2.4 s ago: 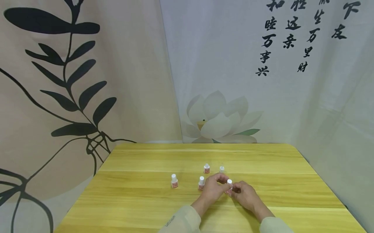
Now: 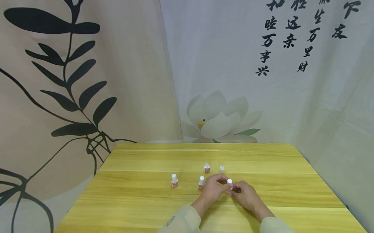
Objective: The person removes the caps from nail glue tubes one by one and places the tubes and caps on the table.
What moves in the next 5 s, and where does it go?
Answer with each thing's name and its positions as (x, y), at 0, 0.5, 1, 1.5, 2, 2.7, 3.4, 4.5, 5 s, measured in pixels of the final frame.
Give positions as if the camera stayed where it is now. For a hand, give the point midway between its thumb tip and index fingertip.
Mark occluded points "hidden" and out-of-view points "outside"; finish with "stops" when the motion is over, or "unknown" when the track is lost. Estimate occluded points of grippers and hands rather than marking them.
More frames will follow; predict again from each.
white glue cap with brush: (230, 182) (230, 181) (230, 182) (229, 181) (230, 179) (227, 177) (225, 177) (222, 175) (222, 174)
left hand: (227, 183) (227, 183) (227, 183) (228, 183) (228, 181) (226, 178) (224, 178) (221, 176) (221, 175)

